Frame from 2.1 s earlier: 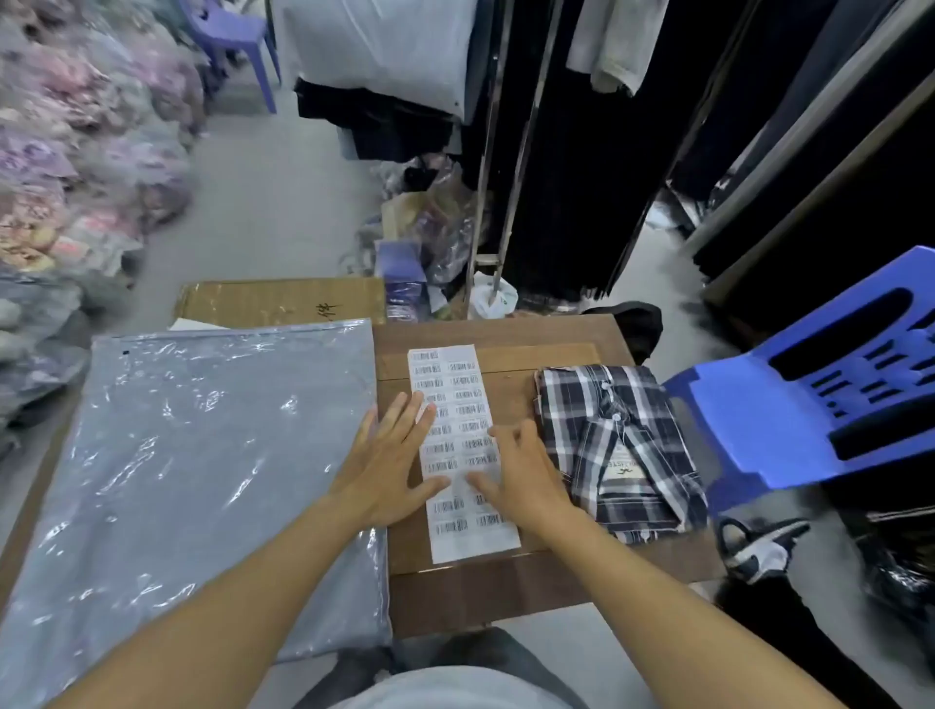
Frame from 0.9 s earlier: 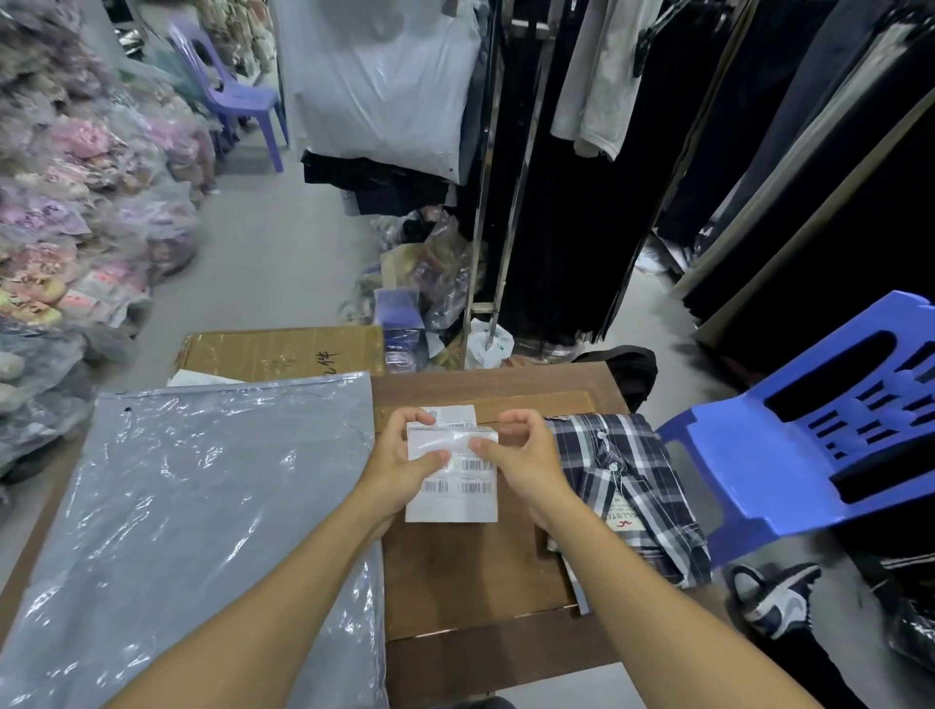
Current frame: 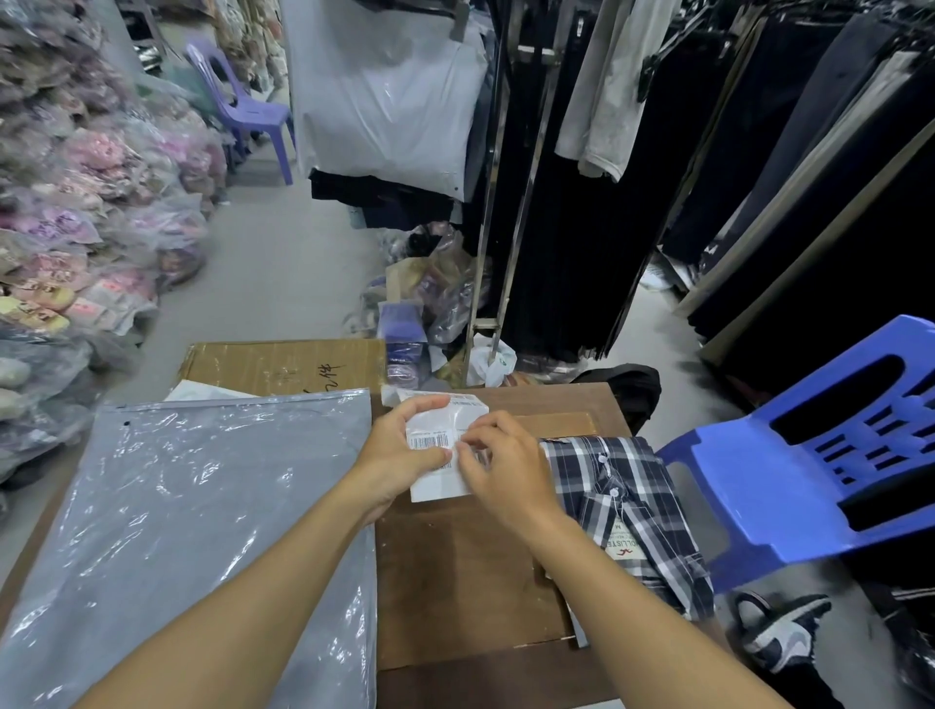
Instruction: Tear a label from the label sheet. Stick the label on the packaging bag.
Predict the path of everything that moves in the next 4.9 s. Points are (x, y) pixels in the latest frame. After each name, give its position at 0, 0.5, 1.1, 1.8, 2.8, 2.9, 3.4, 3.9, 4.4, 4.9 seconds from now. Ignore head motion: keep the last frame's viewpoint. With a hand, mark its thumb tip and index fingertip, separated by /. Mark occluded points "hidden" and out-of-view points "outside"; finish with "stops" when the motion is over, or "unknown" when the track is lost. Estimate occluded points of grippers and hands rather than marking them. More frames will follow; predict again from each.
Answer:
white barcode label sheet: (444, 421) (443, 414) (455, 468) (415, 454) stops
small barcode label: (465, 440) (481, 440) (536, 433) (448, 439) (387, 449) (386, 453) (393, 478) (380, 490) (369, 474) (372, 478)
translucent gray packaging bag: (212, 548) (212, 548) (212, 548) (212, 548) (215, 559) (212, 565) (247, 630) stops
left hand: (452, 458)/(453, 402) (445, 458)/(451, 403) (469, 519)/(459, 482) (446, 410)/(457, 429) (342, 523)/(329, 425) (342, 537)/(333, 434) (388, 607)/(369, 487) (367, 468)/(352, 496) (354, 471)/(351, 476) (356, 471)/(356, 475)
right hand: (459, 443)/(462, 441) (477, 444)/(477, 447) (544, 439)/(534, 446) (445, 436)/(442, 438) (401, 451)/(408, 433) (399, 453)/(408, 436) (401, 478)/(408, 460) (393, 488)/(398, 471) (386, 468)/(394, 453) (389, 473)/(392, 459)

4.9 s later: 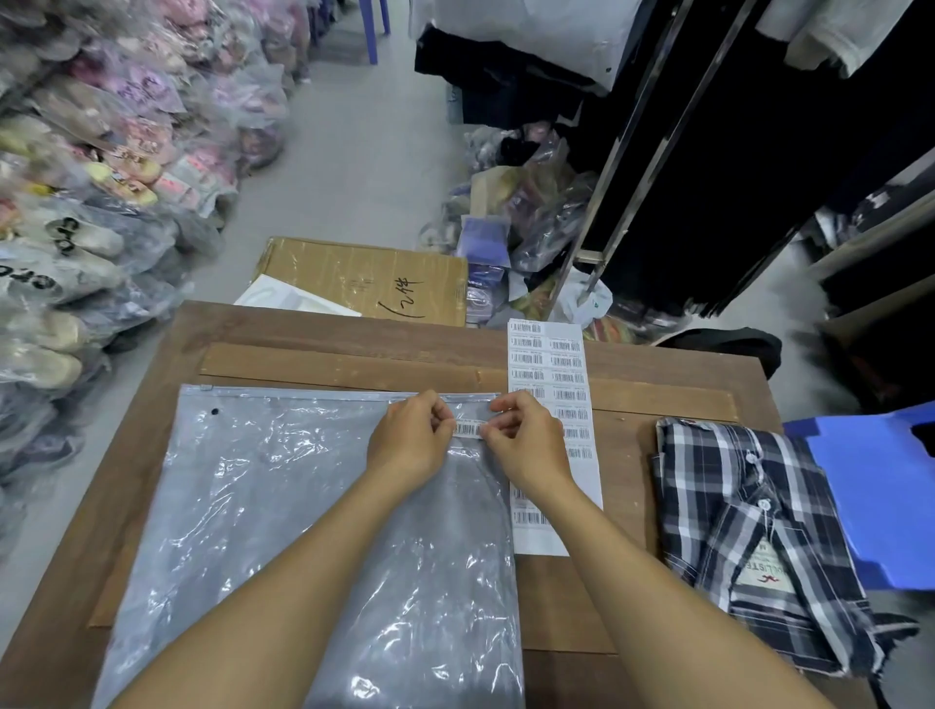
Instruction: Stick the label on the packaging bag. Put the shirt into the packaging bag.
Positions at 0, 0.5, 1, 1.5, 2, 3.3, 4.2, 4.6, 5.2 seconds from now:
small barcode label: (467, 430) (466, 429) (467, 427) (466, 426) (466, 428) hidden hidden (341, 521) (415, 512)
translucent gray packaging bag: (324, 558) (324, 558) (324, 558) (324, 558) (324, 558) (245, 427) (244, 428) (223, 437) (308, 408)
left hand: (450, 419)/(450, 424) (446, 420)/(447, 424) (466, 428)/(442, 416) (460, 409)/(438, 417) (448, 410)/(435, 416) (412, 356)/(411, 361) (335, 356)/(371, 326) (327, 371)/(347, 330) (454, 397)/(431, 347)
right hand: (487, 428)/(491, 412) (488, 429)/(487, 414) (477, 426)/(495, 420) (472, 411)/(507, 413) (487, 414)/(507, 413) (416, 432)/(425, 430) (411, 467)/(437, 370) (415, 505)/(432, 385) (680, 405)/(707, 378)

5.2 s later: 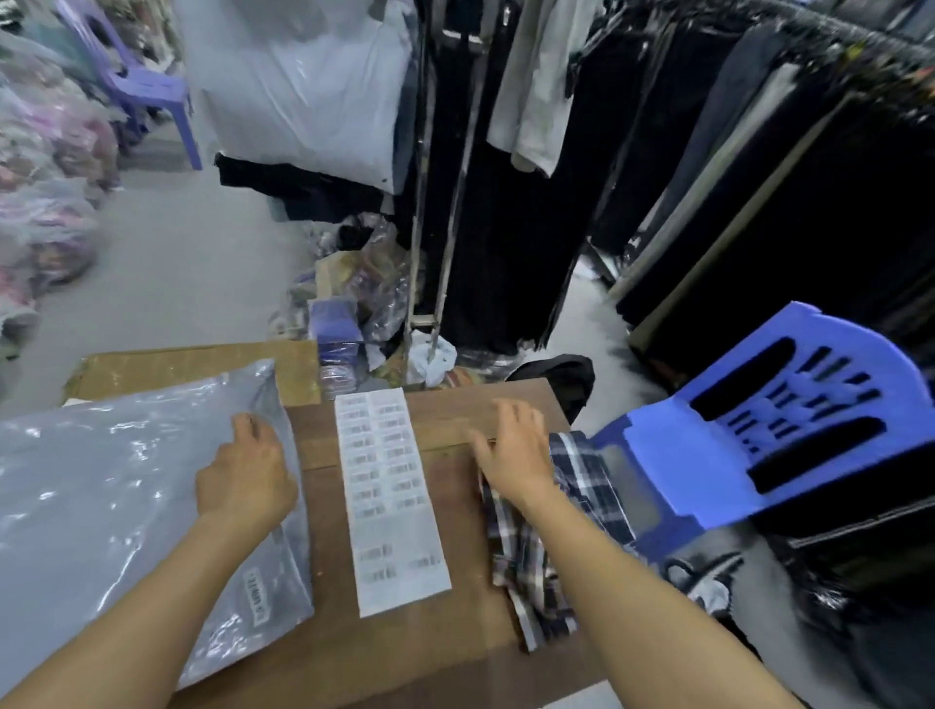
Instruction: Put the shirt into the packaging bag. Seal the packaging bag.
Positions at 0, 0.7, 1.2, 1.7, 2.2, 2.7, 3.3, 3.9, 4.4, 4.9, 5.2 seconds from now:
small barcode label: (256, 596) (271, 595) (272, 590) (255, 629) (191, 673) (189, 676) (208, 668) (193, 676) (185, 681) (185, 675) (205, 683)
translucent gray packaging bag: (124, 526) (136, 523) (131, 521) (73, 572) (13, 585) outside outside (21, 601) (0, 594) outside (16, 594)
folded plaid shirt: (544, 538) (547, 525) (530, 530) (397, 487) (316, 532) (295, 537) (287, 540) (104, 562) outside outside outside
left hand: (282, 472)/(253, 431) (302, 475)/(278, 441) (288, 468)/(282, 442) (252, 487)/(261, 427) (236, 513)/(239, 438) (251, 517)/(247, 446) (269, 522)/(256, 445) (248, 516)/(234, 435) (240, 523)/(235, 436) (238, 518)/(231, 434) (257, 525)/(262, 441)
right hand: (476, 428)/(495, 402) (570, 464)/(604, 481) (540, 473)/(546, 470) (415, 425)/(414, 403) (265, 487)/(281, 459) (324, 435)/(347, 410) (348, 500)/(353, 500) (246, 497)/(239, 496) (294, 487)/(280, 436) (289, 404)/(285, 426) (282, 397)/(278, 410)

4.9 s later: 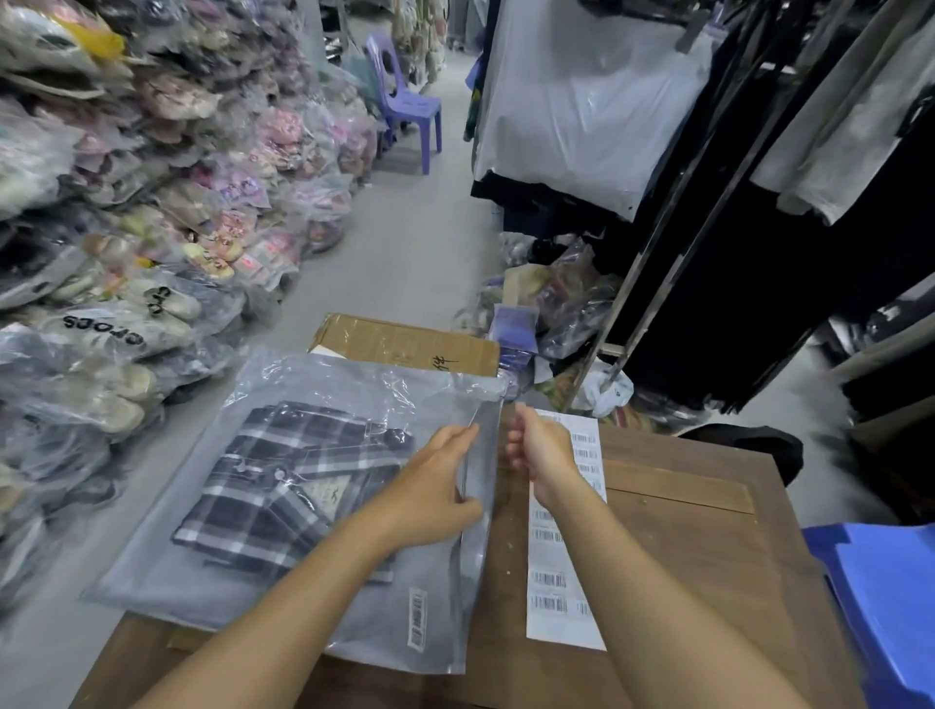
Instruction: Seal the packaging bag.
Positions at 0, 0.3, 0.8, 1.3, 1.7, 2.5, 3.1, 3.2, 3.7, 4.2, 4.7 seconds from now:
small barcode label: (416, 618) (419, 630) (435, 615) (434, 609) (431, 631) (452, 600) (501, 535) (517, 507) (536, 404) (522, 390) (584, 388)
translucent gray packaging bag: (314, 500) (318, 497) (318, 489) (325, 479) (317, 488) (342, 473) (352, 479) (352, 483) (381, 486) (399, 480) (483, 501)
folded plaid shirt: (292, 490) (297, 489) (288, 472) (292, 460) (284, 463) (316, 442) (358, 487) (365, 491) (394, 488) (394, 490) (496, 510)
left hand: (475, 500)/(477, 422) (486, 512)/(499, 436) (480, 379)/(487, 369) (492, 376)/(493, 384) (490, 367)/(496, 376) (493, 344)/(501, 352) (429, 402)/(401, 374) (422, 401)/(394, 377) (411, 429)/(375, 389) (299, 421)/(296, 408) (369, 457)/(371, 453)
right hand: (516, 407)/(508, 427) (508, 398)/(504, 409) (508, 395)/(501, 398) (498, 393)/(501, 400) (493, 462)/(494, 466) (476, 641)/(469, 635) (517, 553)/(515, 541) (529, 509)/(543, 508) (560, 406)/(565, 403) (527, 482)/(531, 473) (611, 472)/(610, 470)

